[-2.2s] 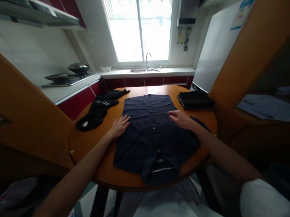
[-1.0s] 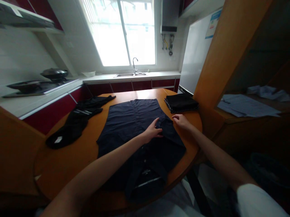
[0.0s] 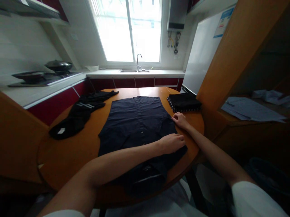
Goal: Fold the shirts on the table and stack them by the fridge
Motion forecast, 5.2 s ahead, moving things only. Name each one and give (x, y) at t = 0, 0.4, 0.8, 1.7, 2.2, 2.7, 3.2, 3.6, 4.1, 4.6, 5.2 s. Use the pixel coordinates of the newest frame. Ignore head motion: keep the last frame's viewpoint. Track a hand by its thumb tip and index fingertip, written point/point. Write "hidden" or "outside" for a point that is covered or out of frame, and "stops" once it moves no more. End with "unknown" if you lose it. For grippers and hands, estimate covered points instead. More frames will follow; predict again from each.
left hand: (181, 147)/(182, 148) (171, 127)/(175, 124) (170, 127)/(174, 121) (122, 117)/(124, 115) (114, 116)/(115, 114) (122, 124)/(121, 126) (119, 147)/(119, 149) (154, 138)/(159, 134) (155, 131)/(156, 133) (152, 119)/(156, 119) (116, 148)/(113, 149)
right hand: (172, 118)/(173, 119) (177, 116)/(173, 114) (175, 148)/(173, 134) (158, 119)/(158, 115) (166, 116)/(165, 117) (167, 115)/(166, 117) (170, 114)/(168, 114) (173, 112)/(170, 111) (171, 113)/(168, 113) (169, 113)/(168, 114) (163, 118)/(162, 119)

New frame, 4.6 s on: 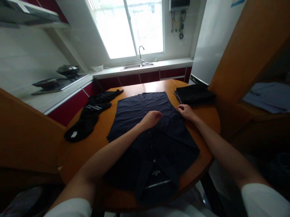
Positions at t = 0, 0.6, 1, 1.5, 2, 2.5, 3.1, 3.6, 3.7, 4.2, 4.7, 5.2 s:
left hand: (159, 117)/(163, 117) (124, 151)/(121, 151) (109, 175)/(111, 175) (105, 181)/(105, 185) (124, 144)/(121, 132) (123, 161)/(126, 145) (165, 121)/(166, 117) (176, 115)/(173, 115) (175, 113)/(173, 113) (174, 120)/(175, 114) (168, 132)/(172, 124) (174, 124)/(179, 118)
right hand: (178, 109)/(176, 110) (170, 115)/(170, 116) (167, 120)/(167, 121) (169, 118)/(169, 119) (171, 118)/(170, 118) (172, 117)/(170, 117) (178, 110)/(175, 110) (179, 110)/(175, 110) (179, 111)/(175, 110) (178, 112)/(177, 113) (179, 117)/(178, 116) (179, 128)/(175, 117)

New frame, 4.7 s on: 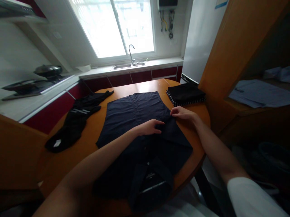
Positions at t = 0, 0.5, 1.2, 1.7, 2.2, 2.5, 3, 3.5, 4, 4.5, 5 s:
navy button-up shirt: (142, 125) (143, 127) (142, 131) (143, 130) (143, 130) (141, 131) (142, 132) (142, 132) (143, 132) (144, 130) (143, 129)
left hand: (161, 133)/(165, 124) (167, 124)/(172, 118) (138, 114)/(140, 107) (127, 144)/(128, 133) (130, 151)/(132, 137) (130, 153)/(134, 138) (129, 149)/(132, 141) (126, 148)/(125, 150) (124, 142)/(126, 142) (125, 143)/(122, 133) (124, 140)/(123, 131)
right hand: (171, 116)/(171, 116) (172, 128)/(168, 117) (165, 123)/(162, 115) (151, 129)/(149, 121) (152, 128)/(150, 121) unknown

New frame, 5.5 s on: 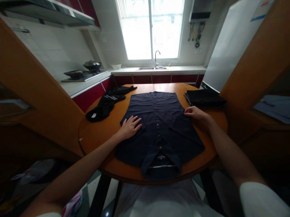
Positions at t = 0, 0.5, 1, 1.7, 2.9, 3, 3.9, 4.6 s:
right hand: (184, 115)/(185, 115) (185, 113)/(186, 113) (182, 110)/(181, 111) (180, 110)/(179, 111) (173, 115)/(173, 109) (173, 114)/(174, 108) (170, 117)/(171, 112) unknown

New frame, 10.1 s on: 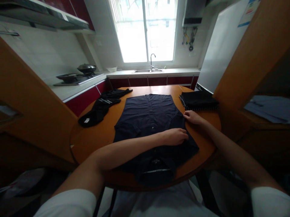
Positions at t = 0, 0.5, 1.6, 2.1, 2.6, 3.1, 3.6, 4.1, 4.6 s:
left hand: (184, 140)/(187, 142) (185, 128)/(185, 119) (183, 140)/(187, 129) (169, 127)/(173, 122) (143, 123)/(146, 116) (135, 152)/(142, 138) (140, 183)/(151, 163) (141, 146)/(137, 153) (148, 155)/(153, 143)
right hand: (183, 116)/(183, 118) (184, 115)/(184, 117) (186, 113)/(185, 114) (179, 126)/(178, 118) (177, 119)/(177, 112) (172, 134)/(167, 123) (174, 180)/(161, 162) (166, 143)/(164, 144) (166, 141)/(165, 136)

